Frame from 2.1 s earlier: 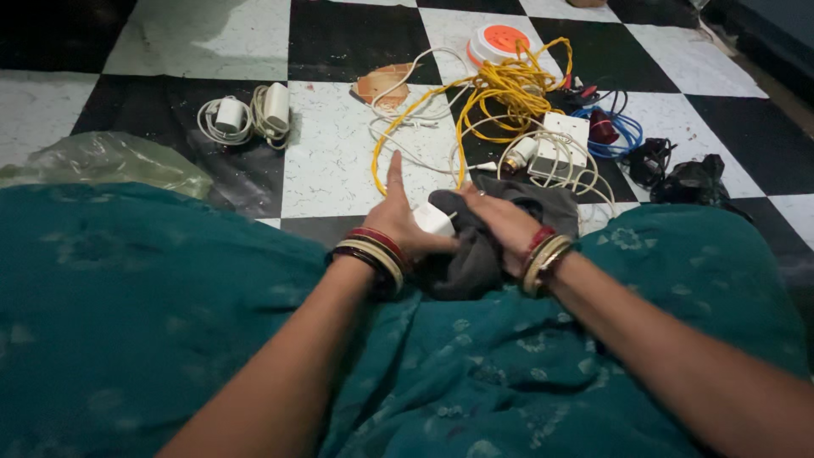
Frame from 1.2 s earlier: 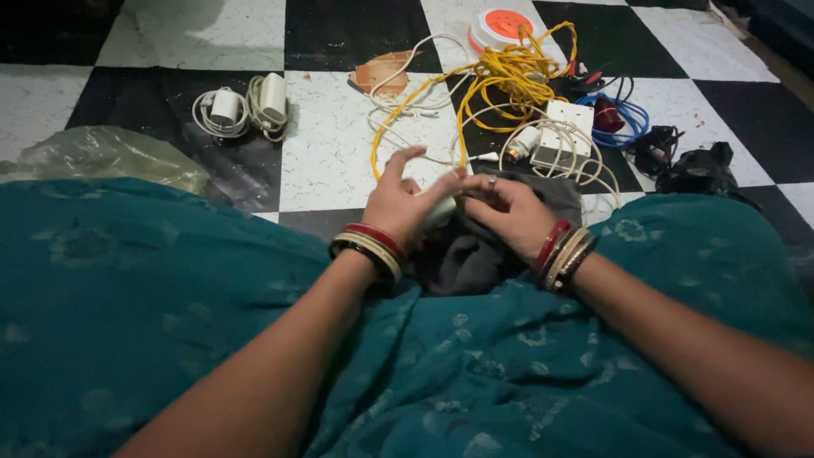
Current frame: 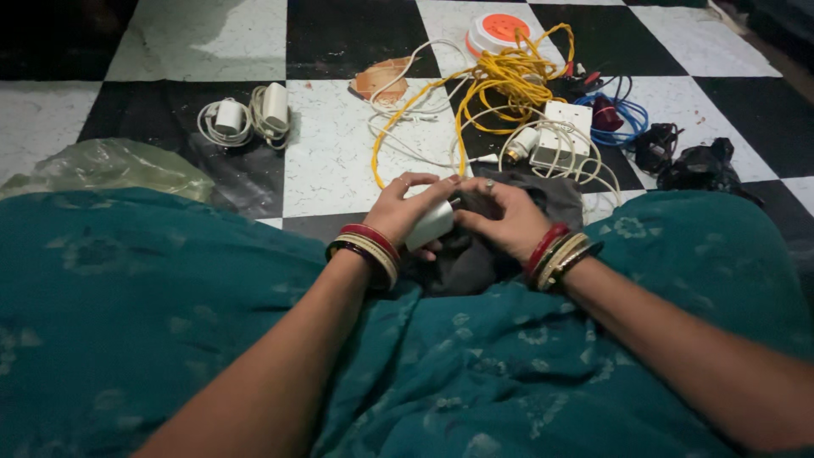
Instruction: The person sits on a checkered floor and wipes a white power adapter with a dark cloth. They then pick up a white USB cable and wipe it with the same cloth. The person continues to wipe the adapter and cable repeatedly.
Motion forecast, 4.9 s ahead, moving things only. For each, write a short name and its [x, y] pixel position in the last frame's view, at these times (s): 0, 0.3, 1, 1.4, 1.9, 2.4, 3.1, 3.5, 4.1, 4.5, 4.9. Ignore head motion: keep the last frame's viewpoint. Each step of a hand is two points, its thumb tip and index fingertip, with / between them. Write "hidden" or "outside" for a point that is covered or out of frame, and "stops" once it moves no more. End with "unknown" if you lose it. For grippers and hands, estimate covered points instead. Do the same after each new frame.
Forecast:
white power adapter: [430, 224] [444, 212] [418, 209] [432, 209] [436, 195] [401, 168] [417, 176] [416, 182] [415, 191] [412, 188] [411, 184]
left hand: [449, 184]/[438, 184] [459, 183]/[441, 172] [415, 169]/[403, 182] [432, 151]/[443, 194] [458, 172]/[440, 182] [450, 176]/[400, 131] [456, 177]/[428, 149] [430, 148]/[422, 158] [415, 142]/[408, 165] [397, 134]/[412, 165] [397, 135]/[420, 166]
right hand: [456, 217]/[450, 195] [455, 207]/[451, 196] [449, 212]/[436, 201] [457, 206]/[465, 183] [466, 191]/[461, 170] [455, 207]/[442, 189] [468, 186]/[450, 166] [450, 203]/[438, 178] [442, 210]/[431, 185] [429, 238]/[420, 203] [440, 216]/[435, 178]

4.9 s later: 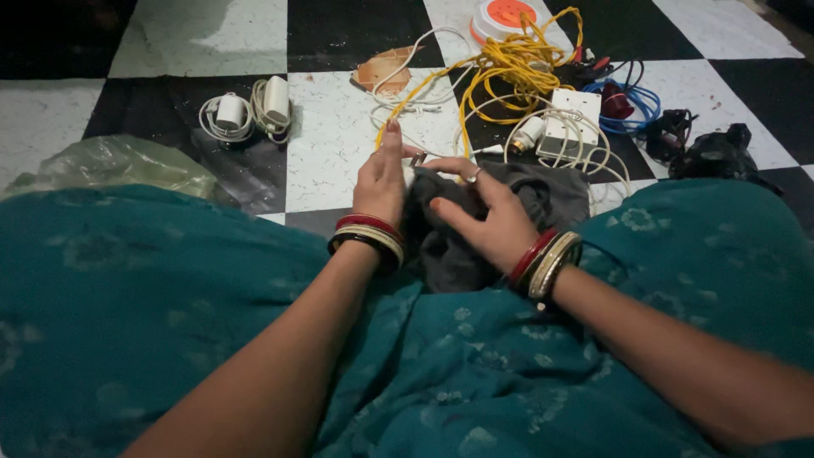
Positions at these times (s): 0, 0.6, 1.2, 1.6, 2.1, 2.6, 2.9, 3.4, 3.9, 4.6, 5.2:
white power adapter: [408, 176] [413, 177] [414, 174] [415, 173] [413, 178] [418, 179] [418, 181] hidden hidden [445, 204] [430, 193]
left hand: [392, 127]/[417, 158] [388, 121]/[418, 152] [379, 118]/[424, 145] [398, 126]/[424, 156] [373, 119]/[424, 145] [391, 128]/[426, 159] [395, 130]/[427, 160] [399, 140]/[403, 157] [407, 139]/[411, 159] [425, 139]/[427, 147] [399, 126]/[400, 128]
right hand: [437, 208]/[431, 169] [454, 185]/[456, 148] [424, 212]/[409, 163] [442, 191]/[436, 162] [446, 182]/[449, 158] [441, 186]/[437, 162] [437, 188]/[445, 162] [430, 201]/[430, 171] [428, 202]/[433, 173] [463, 171]/[450, 167] [452, 204]/[465, 170]

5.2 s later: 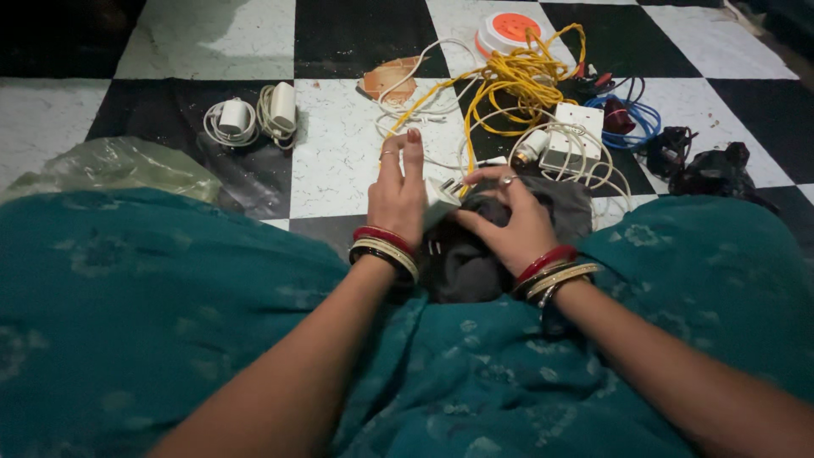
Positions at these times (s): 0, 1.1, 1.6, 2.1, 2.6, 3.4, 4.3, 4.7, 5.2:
white power adapter: [439, 204] [452, 213] [450, 215] [448, 220] [443, 206] [423, 197] [398, 187] stops
dark gray cloth: [481, 246] [487, 250] [487, 250] [487, 250] [487, 250] [479, 247] [477, 235] [468, 233] [461, 238]
left hand: [411, 137]/[410, 138] [447, 153]/[441, 151] [439, 147]/[436, 147] [442, 152]/[437, 154] [412, 137]/[427, 143] [365, 138]/[410, 149] [365, 145]/[426, 156] [360, 144]/[412, 150] [395, 136]/[400, 141]
right hand: [460, 215]/[474, 182] [471, 193]/[487, 167] [472, 186]/[478, 173] [470, 195]/[480, 175] [470, 194]/[476, 176] [461, 212]/[461, 206] [426, 222]/[421, 177] [428, 214]/[435, 162] [441, 207]/[445, 163]

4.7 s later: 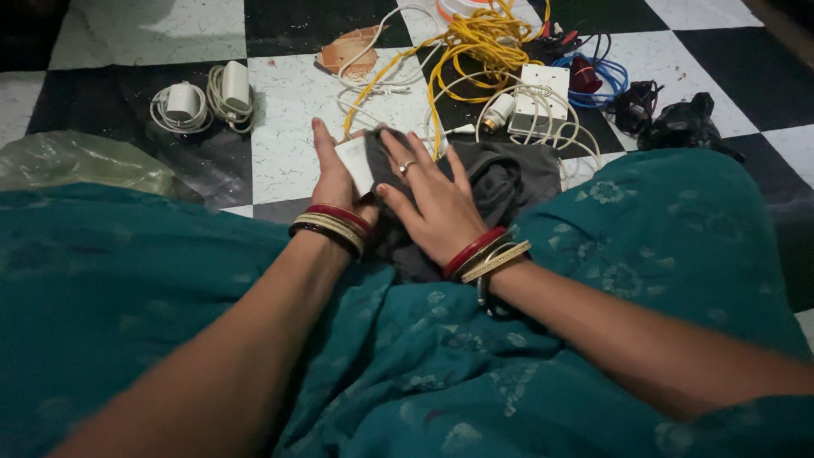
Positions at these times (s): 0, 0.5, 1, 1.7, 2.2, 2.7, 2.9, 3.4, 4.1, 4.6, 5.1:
white power adapter: [356, 164] [358, 162] [354, 157] [353, 148] [355, 163] [357, 178] [356, 176] [360, 180] [359, 176] [358, 174] [363, 162]
dark gray cloth: [430, 210] [421, 215] [412, 203] [418, 204] [429, 204] [424, 206] [423, 210] [427, 209] [427, 210] [434, 200] [427, 203]
left hand: [311, 123]/[369, 127] [344, 111]/[355, 117] [342, 127]/[364, 124] [335, 137]/[370, 130] [365, 147]/[386, 144] [353, 143]/[395, 149] [342, 129]/[377, 140] [361, 139]/[393, 145] [342, 133]/[391, 152] [315, 136]/[358, 141] [350, 138]/[389, 137]
right hand: [385, 193]/[388, 137] [397, 184]/[397, 137] [367, 181]/[367, 115] [358, 177]/[377, 122] [378, 176]/[377, 152] [362, 172]/[369, 141] [375, 178]/[362, 147] [383, 188]/[357, 153] [373, 192]/[360, 161] [440, 128]/[441, 118] [365, 193]/[369, 133]

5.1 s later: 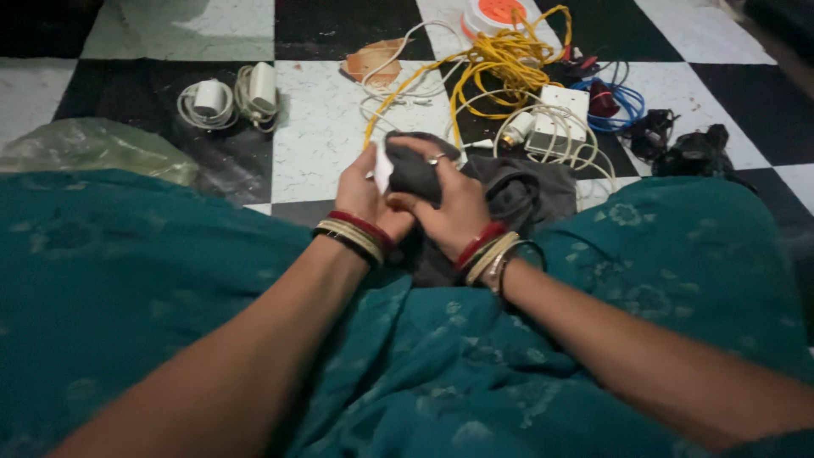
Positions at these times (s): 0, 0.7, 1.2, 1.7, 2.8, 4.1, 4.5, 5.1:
white power adapter: [384, 167] [377, 170] [372, 173] hidden hidden [387, 205] [387, 156] [416, 180]
dark gray cloth: [448, 210] [444, 200] [446, 201] [446, 203] [446, 209] [452, 213] [455, 192] [457, 214]
left hand: [374, 143]/[412, 144] [346, 127]/[409, 141] [363, 135]/[402, 144] [365, 134]/[404, 157] [369, 174]/[400, 172] [379, 165]/[401, 168] [367, 140]/[384, 146] [408, 150]/[420, 157]
right hand: [389, 197]/[398, 138] [383, 199]/[405, 128] [394, 193]/[393, 158] [398, 194]/[385, 164] [392, 197]/[377, 177] [400, 194]/[387, 166] [476, 126]/[481, 110] [434, 157]/[433, 156]

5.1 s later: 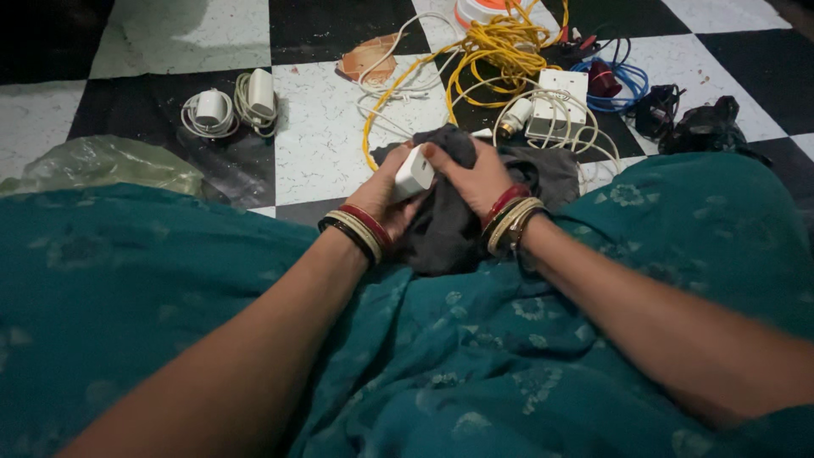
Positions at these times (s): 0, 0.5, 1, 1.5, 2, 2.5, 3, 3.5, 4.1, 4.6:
white power adapter: [412, 174] [416, 180] [314, 177] [304, 165] [300, 177] stops
dark gray cloth: [455, 206] [459, 211] [453, 212] [454, 210] [451, 209] [466, 205] [468, 202] [438, 215] [431, 219] [425, 222]
white USB cable: [388, 84] [388, 84] [388, 84] [388, 84] [388, 84] [394, 101] [375, 100] [361, 109] [344, 124] [333, 120]
left hand: [401, 145]/[414, 151] [410, 149]/[420, 160] [309, 174]/[293, 183] [318, 176]/[273, 175] [350, 148]/[351, 128] [412, 176]/[408, 158] [335, 113]/[332, 134] [380, 152]/[371, 135] [368, 125]/[381, 120] [327, 110]/[344, 120]
right hand: [427, 150]/[427, 150] [439, 153]/[438, 157] [446, 155]/[446, 161] [444, 156]/[443, 164] [444, 153]/[459, 163] [464, 151]/[457, 162] [504, 128]/[468, 160] [418, 191]/[411, 169] [429, 199]/[411, 196] [412, 199]/[390, 195]

